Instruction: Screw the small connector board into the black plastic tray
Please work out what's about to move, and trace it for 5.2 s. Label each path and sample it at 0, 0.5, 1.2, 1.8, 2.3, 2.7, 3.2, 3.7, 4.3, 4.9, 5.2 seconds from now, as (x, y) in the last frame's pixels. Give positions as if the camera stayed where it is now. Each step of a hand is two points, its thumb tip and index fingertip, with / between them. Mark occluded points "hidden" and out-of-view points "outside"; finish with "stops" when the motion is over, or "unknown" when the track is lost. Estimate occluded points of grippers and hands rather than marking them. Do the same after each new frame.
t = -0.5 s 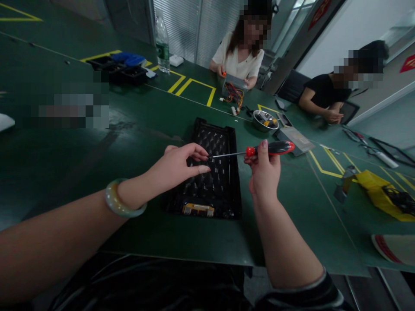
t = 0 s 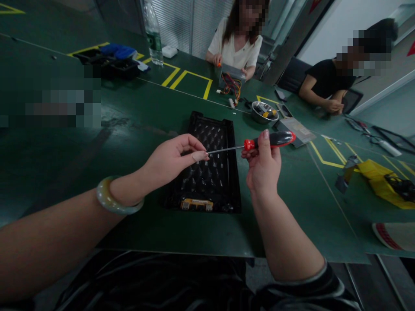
red and black screwdriver: (259, 143) (283, 148) (252, 146) (311, 155) (280, 158) (277, 158) (274, 156) (267, 152) (257, 148) (265, 150) (267, 152)
small yellow connector board: (196, 204) (196, 204) (203, 205) (205, 205) stops
left hand: (208, 155)/(203, 153) (215, 188)/(211, 190) (216, 197)/(208, 197) (219, 198)/(212, 198) (217, 200)/(216, 198) (217, 201)/(215, 201) (218, 201)/(215, 201) (219, 200)/(215, 200) (219, 201)/(214, 200) stops
right hand: (260, 130)/(261, 139) (270, 141)/(271, 145) (234, 148)/(243, 149) (292, 151)/(284, 148) (259, 160)/(258, 153) (252, 164)/(250, 159) (255, 162)/(254, 154) (251, 166)/(250, 153) (250, 170)/(233, 154) (257, 165)/(241, 148) (259, 168)/(250, 148)

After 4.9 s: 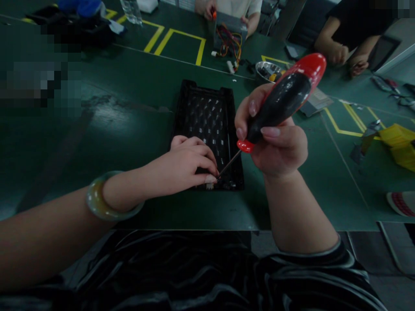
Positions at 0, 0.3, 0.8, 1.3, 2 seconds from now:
red and black screwdriver: hidden hidden hidden (214, 127) (208, 135)
small yellow connector board: (206, 185) (206, 185) (197, 183) stops
left hand: (221, 182)/(215, 179) (219, 183)/(217, 179) (213, 148)/(221, 153) (185, 111)/(194, 112) (183, 124)/(184, 102)
right hand: (261, 130)/(240, 114) (264, 132)/(252, 112) (292, 117)/(289, 108) (227, 131)/(211, 122) (226, 133)/(212, 125)

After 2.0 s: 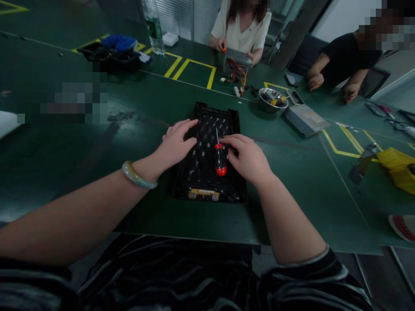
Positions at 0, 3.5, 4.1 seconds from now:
red and black screwdriver: (220, 155) (365, 203) (365, 203)
black plastic tray: (211, 155) hidden (338, 189)

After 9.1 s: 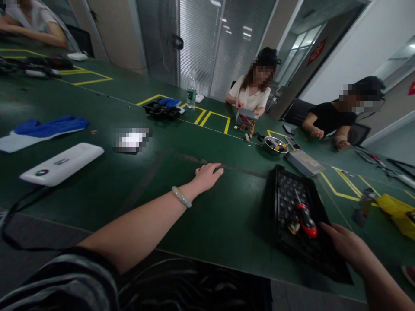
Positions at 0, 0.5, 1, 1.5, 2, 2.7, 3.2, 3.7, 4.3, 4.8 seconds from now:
black plastic tray: (302, 218) (226, 185) stops
small yellow connector board: (294, 226) (294, 226) (294, 226) (226, 188) (221, 190) (222, 208) (217, 205) (214, 211) (221, 206) (217, 214)
left hand: (222, 169)/(221, 165) (217, 165)/(214, 155) (212, 170)/(212, 156) (212, 170)/(211, 156) (211, 171)/(211, 156) (214, 170)/(213, 156) stops
right hand: (324, 225)/(321, 232) (247, 191)/(248, 199) (245, 190)/(251, 196) (222, 202)/(227, 195) (232, 205)/(218, 201) (228, 215)/(228, 213) (220, 220)/(223, 215) (221, 220)/(218, 216) (224, 217)/(222, 208) (226, 217)/(225, 218)

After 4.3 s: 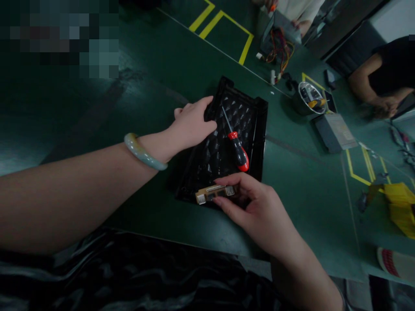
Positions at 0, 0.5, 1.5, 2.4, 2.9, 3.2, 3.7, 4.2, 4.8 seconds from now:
red and black screwdriver: (236, 143) (236, 143) (236, 143) (236, 143) (241, 146) (314, 159) (307, 178) (329, 192) (325, 175)
black plastic tray: (227, 145) (227, 145) (227, 145) (227, 146) (226, 146) (226, 148) (226, 147) (226, 147) (233, 151)
small yellow connector board: (215, 193) (207, 196) (204, 197) (212, 199) stops
left hand: (214, 125)/(217, 98) (214, 124)/(218, 98) (214, 124)/(218, 98) (219, 125)/(217, 98) (217, 124)/(214, 98) (216, 121)/(214, 98) (216, 118)/(217, 97) (217, 119)/(217, 96) (224, 184)/(233, 166)
right hand: (217, 200)/(216, 185) (221, 195)/(218, 196) (217, 196)/(218, 198) (228, 182)/(226, 181) (244, 162)/(248, 147) (360, 152)/(327, 148) (366, 165)/(317, 165) (400, 179)/(337, 178) (399, 169)/(356, 172)

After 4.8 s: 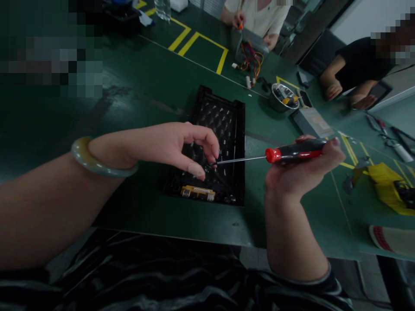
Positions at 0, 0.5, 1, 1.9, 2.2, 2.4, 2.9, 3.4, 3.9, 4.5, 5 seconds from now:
red and black screwdriver: (289, 154) (285, 156) (266, 166) (247, 168) (257, 164) (266, 158) (273, 156) (272, 157) (262, 166) (259, 167) (262, 171)
left hand: (203, 173)/(212, 158) (194, 167)/(194, 168) (187, 184)/(181, 184) (198, 154)/(190, 157) (194, 158)/(193, 160) (185, 166)/(194, 165) (193, 167)/(199, 165) (191, 164)/(191, 163) (187, 174)/(184, 174) (187, 178)/(181, 180) (191, 176)/(180, 178)
right hand: (339, 139)/(315, 148) (333, 144)/(305, 146) (306, 150)/(268, 151) (277, 159)/(250, 157) (300, 150)/(265, 150) (317, 145)/(279, 148) (330, 147)/(295, 146) (327, 148)/(293, 146) (305, 151)/(268, 153) (296, 151)/(264, 155) (301, 158)/(265, 159)

